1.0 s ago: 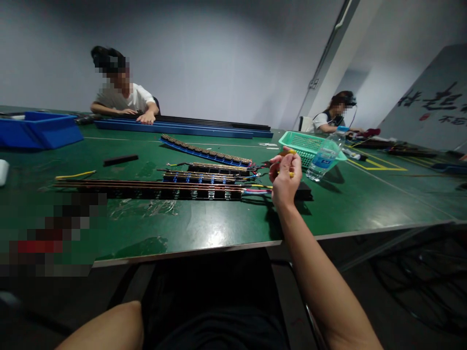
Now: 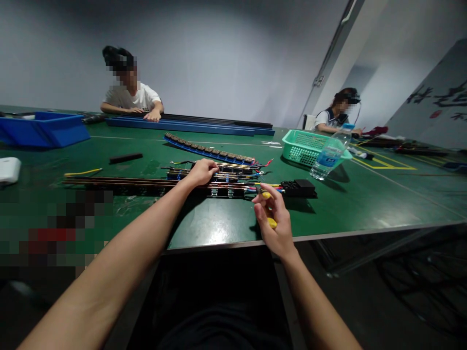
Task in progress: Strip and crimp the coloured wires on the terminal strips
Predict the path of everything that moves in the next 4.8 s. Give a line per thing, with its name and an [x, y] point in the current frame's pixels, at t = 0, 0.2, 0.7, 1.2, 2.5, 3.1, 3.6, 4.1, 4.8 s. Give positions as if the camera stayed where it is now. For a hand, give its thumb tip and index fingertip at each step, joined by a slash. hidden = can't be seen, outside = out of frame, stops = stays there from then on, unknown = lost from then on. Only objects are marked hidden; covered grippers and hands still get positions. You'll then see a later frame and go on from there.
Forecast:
yellow-handled pliers: [266, 204] [251, 211] [251, 212] [270, 207] [246, 182] [278, 153] [273, 155] [253, 167] [281, 192]
right hand: [256, 207]/[259, 186] [246, 217]/[237, 198] [240, 228]/[242, 202] [277, 188]/[272, 198] [234, 183]/[234, 174] [281, 140]/[273, 139] [277, 142]/[272, 144] [244, 167]/[244, 163] [282, 191]/[276, 175]

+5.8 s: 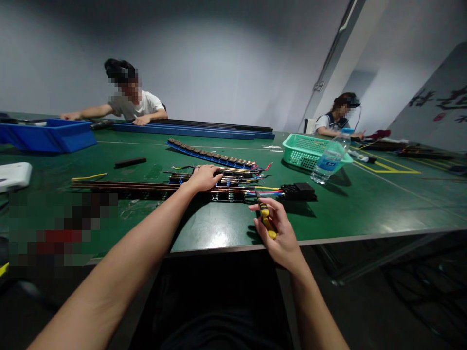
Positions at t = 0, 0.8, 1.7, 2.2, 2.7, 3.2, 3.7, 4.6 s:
yellow-handled pliers: [266, 217] [255, 216] [266, 209] [278, 172] [273, 170] [265, 173] [239, 200] [270, 159]
right hand: [256, 221]/[259, 202] [241, 239]/[242, 214] [267, 193]/[267, 204] [267, 183]/[283, 147] [272, 161]/[269, 152] [255, 170]/[256, 155] [234, 203]/[224, 197] [271, 155]/[274, 147]

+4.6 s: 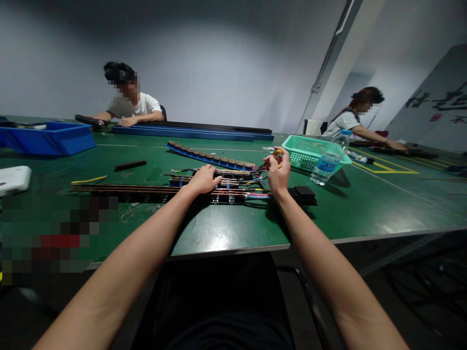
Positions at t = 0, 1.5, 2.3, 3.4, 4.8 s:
yellow-handled pliers: [271, 160] [278, 168] [282, 218] [255, 210] [266, 211]
black connector block with coloured wires: [302, 195] [302, 195] [302, 195] [300, 181] [303, 197]
right hand: [271, 157]/[274, 149] [283, 157]/[284, 159] [283, 225]/[290, 206] [249, 228]/[237, 217] [267, 223]/[258, 190]

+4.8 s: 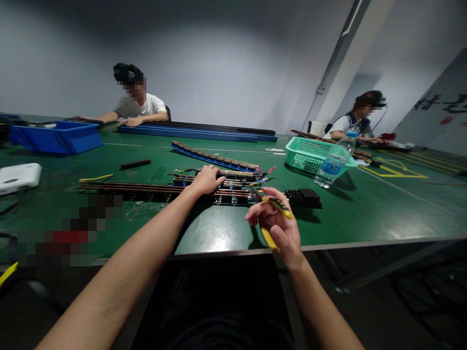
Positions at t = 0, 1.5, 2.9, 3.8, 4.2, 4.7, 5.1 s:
yellow-handled pliers: [270, 214] [275, 168] [282, 165] [271, 169] [296, 199] [278, 217] [254, 212]
right hand: [271, 225]/[262, 192] [285, 157]/[276, 154] [296, 153]/[286, 151] [266, 161]/[264, 160] [303, 196]/[306, 181] [271, 219]/[273, 203] [247, 231]/[231, 214]

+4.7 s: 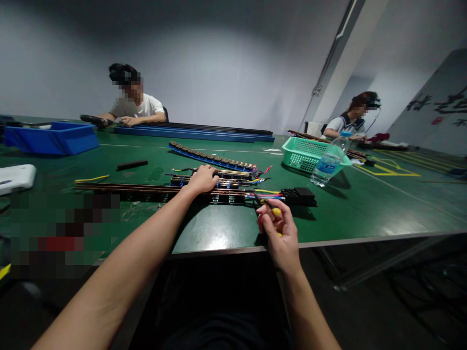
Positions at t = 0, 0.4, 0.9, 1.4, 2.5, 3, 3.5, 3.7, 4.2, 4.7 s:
yellow-handled pliers: [272, 214] [250, 210] [254, 216] [268, 211] [267, 164] [244, 188] [277, 172] [271, 171] [233, 200] [282, 170]
right hand: [265, 216]/[268, 201] [243, 229]/[227, 213] [239, 228]/[244, 212] [271, 191]/[267, 205] [263, 157]/[263, 147] [235, 191]/[230, 182] [276, 166]/[273, 154] [270, 165]/[268, 155] [228, 200]/[220, 191] [279, 166]/[285, 151]

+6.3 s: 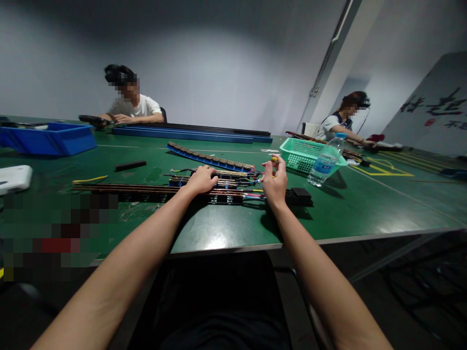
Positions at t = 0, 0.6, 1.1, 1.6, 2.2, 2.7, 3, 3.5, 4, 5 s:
yellow-handled pliers: [272, 166] [279, 214] [263, 215] [253, 213] [250, 210] [261, 214] [265, 212] [257, 219] [257, 226] [248, 181]
black connector block with coloured wires: [298, 196] [298, 196] [298, 196] [298, 196] [296, 180] [297, 189] [295, 196] stops
right hand: [269, 161]/[272, 156] [281, 223]/[289, 204] [254, 219]/[261, 198] [246, 223]/[244, 200] [250, 232]/[230, 216] [254, 207]/[254, 215] [280, 199]/[267, 209] [247, 220]/[252, 206] [245, 230]/[256, 211] [240, 180]/[238, 171]

